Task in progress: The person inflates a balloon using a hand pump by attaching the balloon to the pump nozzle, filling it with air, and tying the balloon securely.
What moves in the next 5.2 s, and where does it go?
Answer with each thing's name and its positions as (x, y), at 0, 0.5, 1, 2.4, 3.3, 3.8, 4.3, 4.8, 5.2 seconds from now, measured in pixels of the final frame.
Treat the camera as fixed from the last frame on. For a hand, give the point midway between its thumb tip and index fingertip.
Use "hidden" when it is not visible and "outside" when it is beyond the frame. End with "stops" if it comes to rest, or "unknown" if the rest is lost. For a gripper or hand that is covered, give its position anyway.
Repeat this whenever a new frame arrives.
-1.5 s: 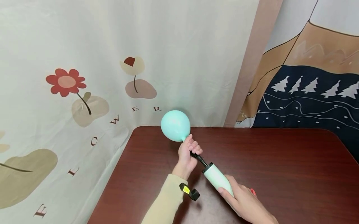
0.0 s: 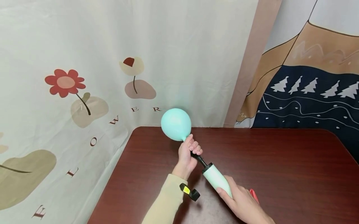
turquoise balloon: (176, 124) (179, 125) (165, 124) (162, 125) (177, 126) (173, 116) (164, 119) (178, 123) (174, 124)
mint green hand pump: (214, 177) (215, 174) (217, 184) (219, 183) (214, 175) (217, 176) (219, 185) (213, 176) (213, 175)
left hand: (186, 140) (189, 139) (175, 136) (174, 136) (189, 142) (183, 133) (175, 135) (189, 141) (186, 139)
right hand: (214, 184) (215, 181) (222, 195) (223, 193) (212, 181) (222, 187) (225, 195) (212, 181) (214, 181)

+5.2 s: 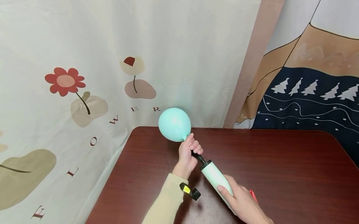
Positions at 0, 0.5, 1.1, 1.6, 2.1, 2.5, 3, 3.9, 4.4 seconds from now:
turquoise balloon: (174, 124) (162, 125) (175, 126) (177, 127) (176, 127) (176, 126) (164, 128) (179, 125) (183, 128)
mint green hand pump: (213, 175) (220, 186) (215, 181) (212, 178) (213, 176) (214, 177) (224, 183) (283, 169) (287, 171)
left hand: (186, 139) (173, 136) (185, 141) (189, 143) (184, 141) (182, 140) (172, 137) (181, 145) (185, 150)
right hand: (214, 182) (226, 195) (216, 190) (211, 182) (213, 181) (214, 185) (226, 191) (286, 178) (294, 182)

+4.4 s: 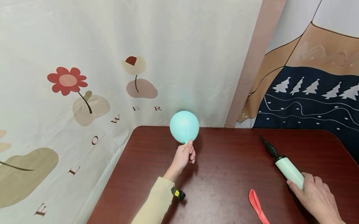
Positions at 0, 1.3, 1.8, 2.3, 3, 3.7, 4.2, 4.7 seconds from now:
turquoise balloon: (185, 127) (209, 134) (216, 137) (231, 131) (224, 132) (222, 128) (214, 131) (209, 138)
mint green hand pump: (288, 170) (295, 174) stops
left hand: (186, 149) (201, 158) (207, 163) (204, 160) (209, 161) (212, 166) (215, 169) (204, 161)
right hand: (295, 181) (213, 156) (209, 150) (220, 143) (207, 152) (218, 149) (212, 153) (214, 159)

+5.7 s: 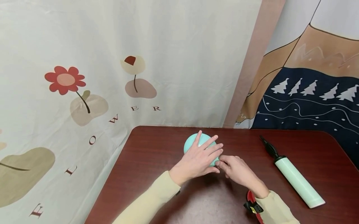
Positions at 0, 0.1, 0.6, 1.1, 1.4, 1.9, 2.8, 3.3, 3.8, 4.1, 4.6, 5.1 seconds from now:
turquoise balloon: (200, 149) (199, 151) (193, 154) (195, 148) (191, 156) (190, 157) (187, 162) (187, 161) (185, 157) (187, 157) (198, 175) (205, 187)
left hand: (216, 161) (214, 162) (206, 159) (208, 161) (208, 166) (208, 163) (203, 160) (205, 157) (200, 152) (205, 154) (217, 167) (222, 170)
right hand: (212, 166) (212, 167) (220, 166) (216, 165) (214, 167) (214, 168) (214, 163) (225, 160) (245, 163) (252, 157) (245, 129) (222, 132)

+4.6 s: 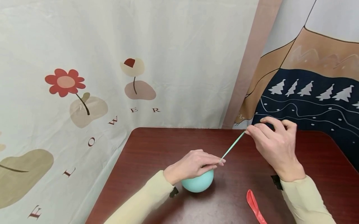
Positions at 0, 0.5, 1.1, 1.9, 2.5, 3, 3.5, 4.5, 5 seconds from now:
turquoise balloon: (197, 175) (204, 187) (206, 169) (196, 158) (194, 154) (204, 176) (202, 182) (200, 185) (202, 187)
left hand: (216, 167) (221, 170) (198, 133) (210, 150) (207, 152) (209, 158) (209, 160) (207, 166) (209, 167)
right hand: (243, 129) (220, 133) (208, 146) (208, 154) (209, 157) (209, 152) (208, 156) (211, 165) (215, 168)

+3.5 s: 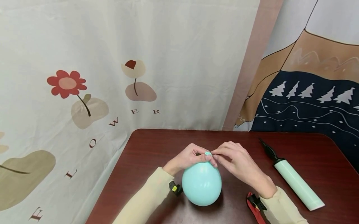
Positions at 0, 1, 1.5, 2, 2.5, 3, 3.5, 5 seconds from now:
turquoise balloon: (202, 184) (201, 187) (203, 189) (198, 197) (202, 186) (201, 185) (201, 187) (215, 179)
left hand: (209, 162) (207, 168) (209, 168) (205, 178) (207, 165) (210, 165) (208, 168) (210, 150)
right hand: (208, 158) (212, 167) (215, 170) unknown

